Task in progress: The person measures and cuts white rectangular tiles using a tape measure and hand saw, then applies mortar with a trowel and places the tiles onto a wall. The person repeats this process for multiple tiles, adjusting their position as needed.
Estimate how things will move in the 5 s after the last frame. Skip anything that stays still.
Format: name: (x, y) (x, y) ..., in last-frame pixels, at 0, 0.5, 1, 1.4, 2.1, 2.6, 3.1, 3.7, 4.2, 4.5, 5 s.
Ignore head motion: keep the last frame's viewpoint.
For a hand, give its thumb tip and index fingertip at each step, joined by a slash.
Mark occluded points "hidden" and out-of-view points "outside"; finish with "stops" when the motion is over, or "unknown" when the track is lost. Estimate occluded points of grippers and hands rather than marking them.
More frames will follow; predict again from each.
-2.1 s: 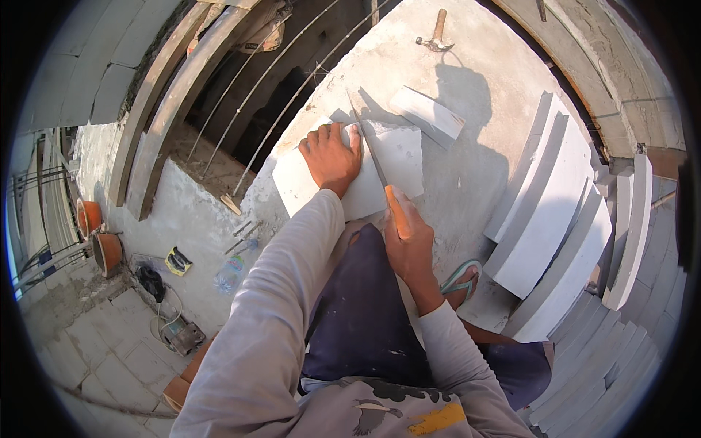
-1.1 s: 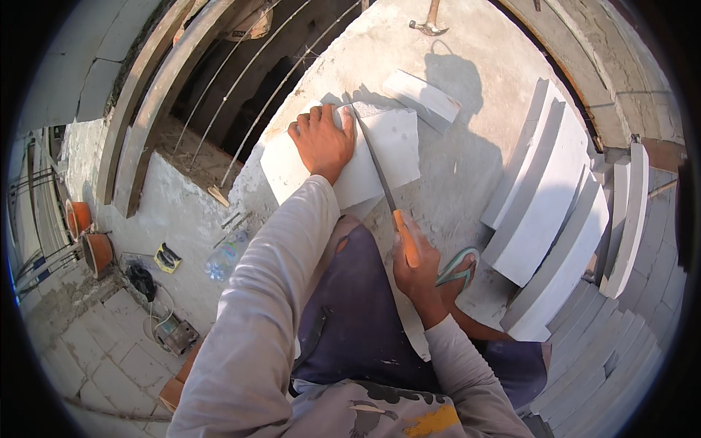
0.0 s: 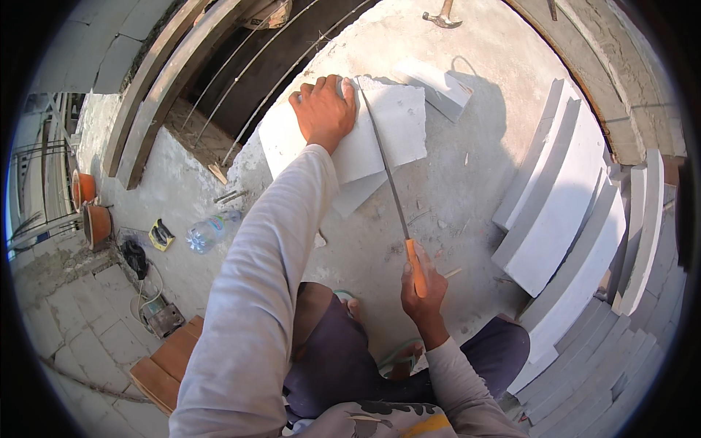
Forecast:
hand saw with orange handle: (398, 203) (391, 164) (400, 219) (402, 223) (403, 211) (397, 196) (418, 136) (417, 217) (413, 182) (415, 207) (409, 180)
white rectangular block: (344, 131) (349, 135) (346, 132) (346, 131) (346, 133) (358, 134) (370, 123) stops
left hand: (349, 84)/(336, 84) (346, 85)/(334, 85) (344, 84)/(332, 84) (345, 82)/(333, 82) (345, 82)/(333, 83) (363, 89)/(350, 88) (383, 74)/(370, 74) (377, 75)/(364, 74) stops
right hand: (405, 259)/(415, 235) (400, 234)/(411, 208) (404, 267)/(414, 248) (406, 275)/(417, 256) (409, 255)/(423, 227) (396, 245)/(411, 220) (421, 180)/(431, 161) (418, 271)/(429, 252) (419, 243)/(425, 225) (416, 257)/(426, 239) (409, 241)/(421, 221)

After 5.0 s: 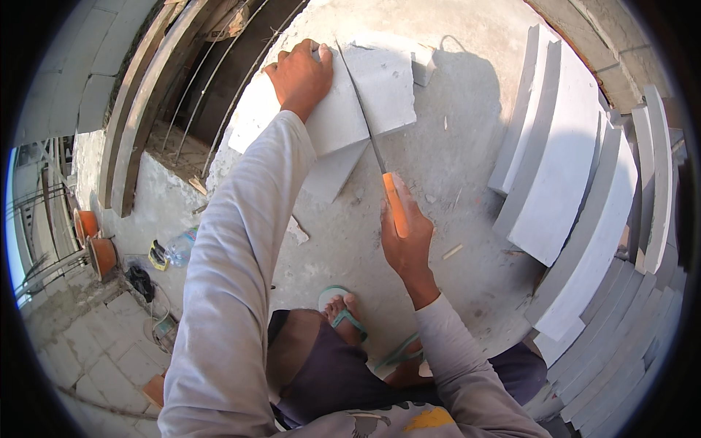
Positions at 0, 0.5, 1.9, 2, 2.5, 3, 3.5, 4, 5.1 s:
hand saw with orange handle: (377, 153) (389, 192) (378, 164) (382, 161) (374, 112) (387, 155) (386, 142) (399, 195) (408, 207)
white rectangular block: (326, 103) (326, 104) (325, 105) (332, 101) (335, 109) stops
left hand: (323, 49)/(312, 51) (322, 50)/(309, 52) (329, 51)/(316, 53) (337, 49)/(323, 51) (341, 54)/(327, 56) (342, 57)/(327, 59) (343, 55)/(328, 57) (341, 59)/(326, 60) (339, 56)/(323, 55)
right hand: (389, 221)/(400, 197) (396, 244)/(407, 223) (393, 211)/(404, 179) (382, 212)/(395, 179) (384, 172)/(399, 136) (392, 204)/(408, 168) (388, 196)/(403, 162) (406, 239)/(419, 209) (414, 261)/(428, 235)

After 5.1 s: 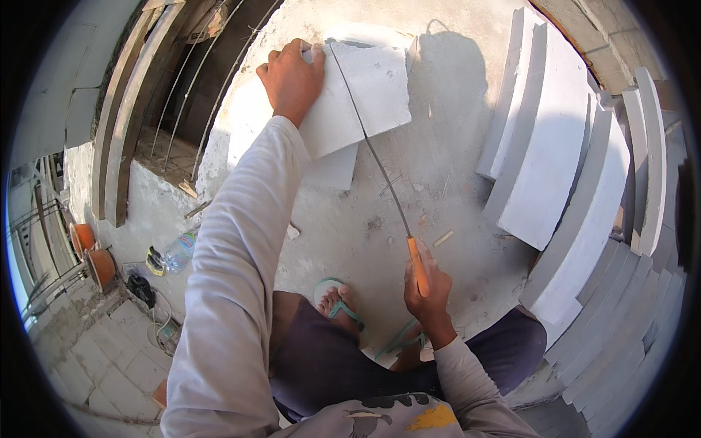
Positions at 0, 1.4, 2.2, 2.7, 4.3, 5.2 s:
hand saw with orange handle: (395, 199) (388, 190) (379, 171) (378, 185) (379, 154) (360, 72)
white rectangular block: (322, 105) (323, 105) (329, 104) (323, 105) (307, 103) (294, 116)
left hand: (321, 51)/(305, 51) (317, 50)/(304, 51) (326, 52)/(311, 52) (323, 54)/(308, 53) (295, 57)/(277, 47) (291, 251)/(287, 238)
right hand: (404, 252)/(417, 226) (395, 233)/(406, 207) (385, 227)/(395, 204) (387, 231)/(397, 210) (395, 220)/(409, 195) (357, 134)/(375, 101)

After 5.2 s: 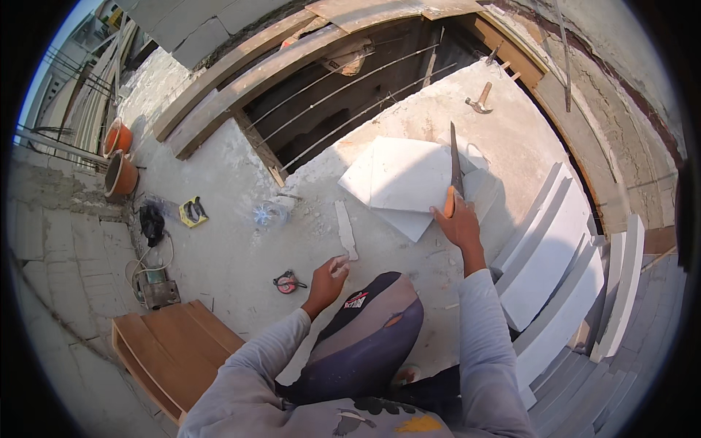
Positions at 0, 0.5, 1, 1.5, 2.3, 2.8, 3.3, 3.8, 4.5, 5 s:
hand saw with orange handle: (455, 170) (440, 184) (440, 184) (440, 184) (440, 184) (440, 184) (440, 184) (440, 184) (440, 184) hidden
white rectangular block: (405, 175) (419, 179) (409, 193) (395, 214) (568, 283) (557, 316) (186, 89) (99, 59) (98, 39) outside
red and black tape measure: (287, 284) (292, 280) (293, 275) (271, 322) outside (99, 382) (39, 252) (39, 181) (58, 85) (97, 25)
left hand: (348, 267)/(346, 257) (305, 298)/(289, 273) (300, 284)/(287, 268) (287, 350)/(282, 337) outside (118, 374)/(133, 379) (54, 254)/(59, 257) (53, 188)/(56, 189) (64, 95)/(65, 95) (101, 33)/(104, 34)
right hand: (441, 207)/(458, 192) (422, 176)/(430, 148) (410, 208)/(408, 170) (390, 214)/(387, 205) (565, 313)/(591, 254) (543, 352)/(597, 277) (178, 149)/(242, 79) (104, 63)/(115, 39) (95, 44)/(107, 30) outside

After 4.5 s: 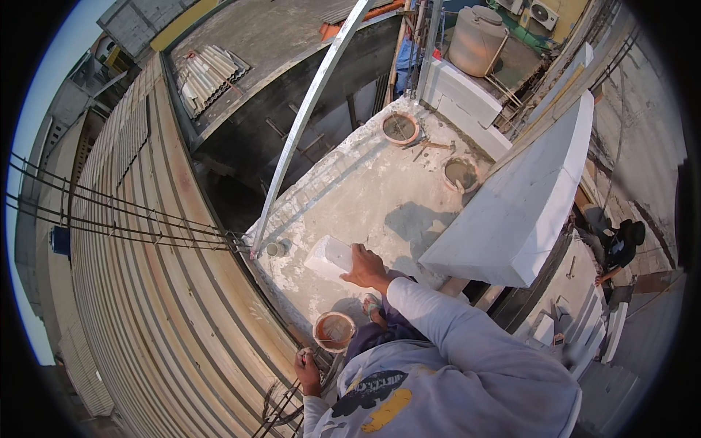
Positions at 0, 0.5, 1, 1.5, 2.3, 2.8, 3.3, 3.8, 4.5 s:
white rectangular block: (333, 261) (385, 177) (416, 162) (418, 171) (420, 174) (418, 172) (435, 142) (475, 94) (491, 84)
red and black tape measure: (305, 355) (298, 216) (362, 139) (385, 166) (414, 147) (414, 147) hidden hidden hidden
left hand: (309, 352)/(312, 351) (304, 232)/(303, 227) (357, 162)/(354, 155) (379, 182)/(378, 177) (413, 182)/(425, 169) (410, 176)/(417, 165) (429, 139)/(421, 134) (461, 91)/(460, 83) (480, 76)/(484, 74)
right hand: (344, 277)/(355, 251) (383, 186)/(406, 178) (412, 174)/(427, 166) (418, 174)/(420, 167) (454, 192)/(460, 194) (454, 196)/(460, 196) (453, 161)/(449, 167) (498, 96)/(492, 99) (482, 151)/(479, 157)

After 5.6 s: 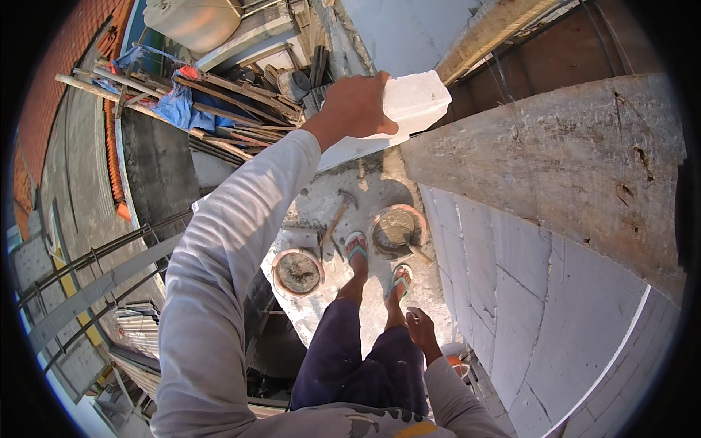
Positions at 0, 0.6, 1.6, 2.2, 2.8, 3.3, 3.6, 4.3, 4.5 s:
white rectangular block: (407, 104) (413, 110) (412, 114) (409, 118) (405, 120) (406, 120) (404, 121) stops
left hand: (389, 128)/(380, 84) (402, 133)/(391, 97) (406, 135)/(397, 101) (402, 137)/(395, 104) (398, 138)/(394, 105) (402, 137)/(398, 109) (398, 139)/(395, 111) stops

